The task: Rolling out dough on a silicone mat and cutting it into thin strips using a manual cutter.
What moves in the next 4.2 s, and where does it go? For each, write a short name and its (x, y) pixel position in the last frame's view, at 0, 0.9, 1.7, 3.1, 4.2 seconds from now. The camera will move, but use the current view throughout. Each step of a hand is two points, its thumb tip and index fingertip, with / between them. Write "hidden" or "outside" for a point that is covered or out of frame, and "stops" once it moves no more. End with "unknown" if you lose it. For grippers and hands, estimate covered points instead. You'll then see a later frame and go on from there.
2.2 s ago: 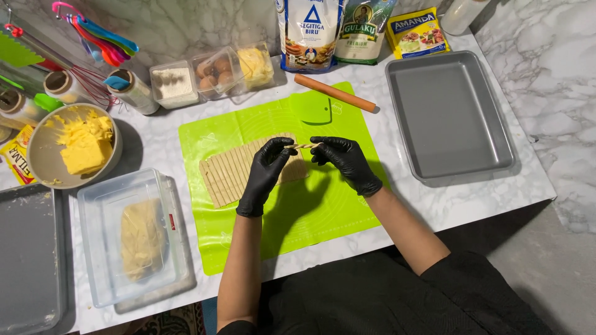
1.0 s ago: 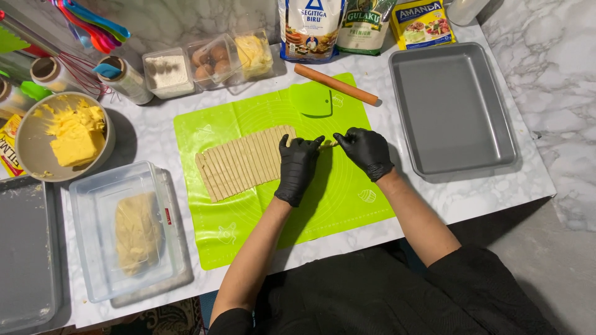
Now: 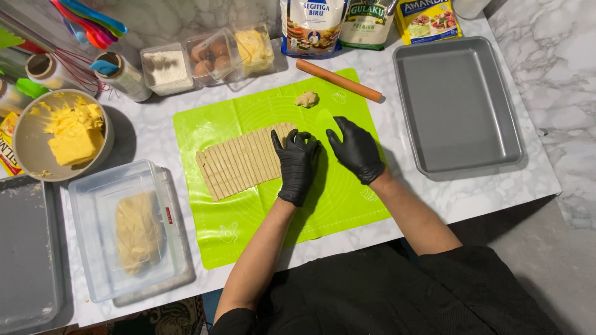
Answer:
short twisted dough strip: (332, 143) (334, 144) (333, 144) hidden (407, 61)
green plastic dough scraper: (327, 127) (353, 120) (358, 121) stops
left hand: (318, 147)/(315, 146) (309, 112)/(302, 109) (322, 159)/(313, 134) (252, 158)/(233, 138) (268, 160)/(263, 143)
right hand: (328, 132)/(332, 117) (355, 119)/(356, 103) (339, 143)/(338, 138) (397, 69)/(398, 66) (295, 132)/(293, 126)

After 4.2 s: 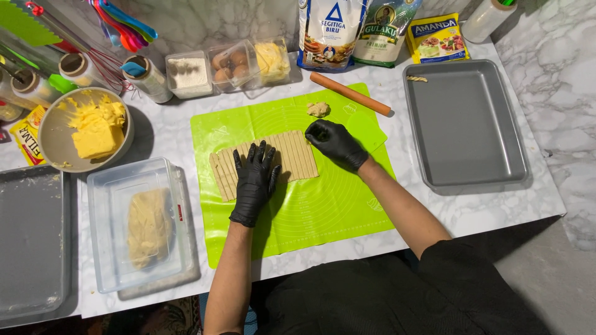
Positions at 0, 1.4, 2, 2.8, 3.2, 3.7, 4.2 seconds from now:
left hand: (278, 165)/(275, 148) (311, 157)/(310, 156) (294, 148)/(296, 148) (306, 155)/(306, 152) (314, 163)/(310, 156) (305, 157)/(303, 153) (312, 161)/(304, 149)
right hand: (306, 139)/(306, 133) (330, 158)/(329, 154) (327, 114)/(329, 102) (310, 156)/(309, 147) (313, 151)/(311, 145) (308, 160)/(310, 143) (311, 157)/(309, 144)

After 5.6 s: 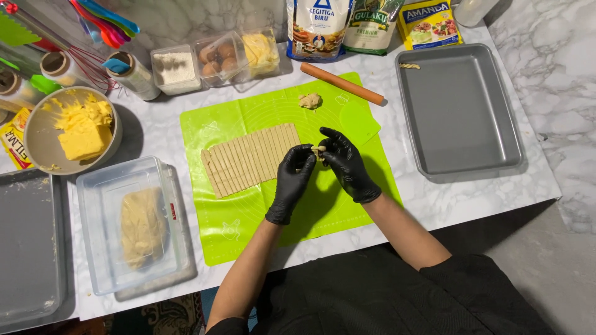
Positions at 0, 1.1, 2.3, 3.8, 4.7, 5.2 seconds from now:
long thin dough strip: (319, 153) (345, 166) (340, 172) (343, 156) (344, 164) (342, 158)
left hand: (315, 155)/(311, 144) (341, 179)/(333, 171) (344, 196)/(331, 169) (345, 182)/(330, 154) (349, 183)/(337, 157) (345, 186)/(336, 162)
right hand: (321, 154)/(323, 128) (364, 157)/(356, 148) (350, 191)/(346, 170) (350, 179)/(352, 150) (348, 187)/(350, 155) (342, 191)/(339, 158)

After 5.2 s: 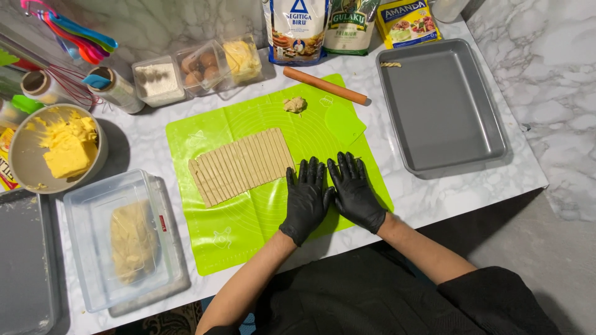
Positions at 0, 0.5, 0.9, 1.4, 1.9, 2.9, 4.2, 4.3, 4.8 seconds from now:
long thin dough strip: (329, 160) (327, 155) (325, 156) (328, 156) (325, 158) (318, 158) (296, 147) (299, 151) (300, 152)
left hand: (334, 188)/(324, 164) (313, 174)/(301, 149) (294, 153)/(297, 135) (299, 160)/(295, 156) (307, 162)/(304, 140) (316, 151)/(321, 148) (284, 147)/(286, 142) (289, 152)/(290, 146) (291, 154)/(291, 147)
right hand: (332, 193)/(326, 161) (344, 169)/(349, 142) (350, 171)/(350, 157) (357, 159)/(355, 147) (344, 190)/(341, 174) (327, 153)/(324, 140) (311, 145)/(308, 139) (313, 145)/(310, 136) (316, 147)/(315, 150)

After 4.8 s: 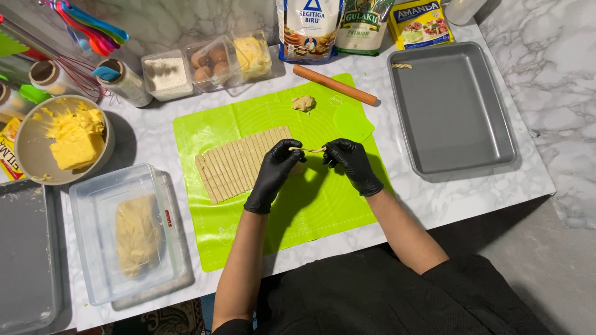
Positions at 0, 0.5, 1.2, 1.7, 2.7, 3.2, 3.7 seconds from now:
green plastic dough scraper: (354, 123) (354, 123) (354, 123) (351, 119) (368, 177) (360, 214) (355, 224)
long thin dough strip: (310, 150) (318, 155) (331, 153) stops
left hand: (301, 152)/(301, 145) (315, 161)/(311, 153) (319, 160)/(317, 158) (316, 159)/(314, 157) (318, 163)/(311, 159) (320, 167)/(313, 160) (316, 160)/(312, 151)
right hand: (326, 145)/(324, 149) (332, 140)/(335, 162) (341, 148)/(342, 144) (344, 131)/(366, 108) (369, 167)/(364, 156) (348, 214)/(360, 178) (342, 239)/(357, 196)

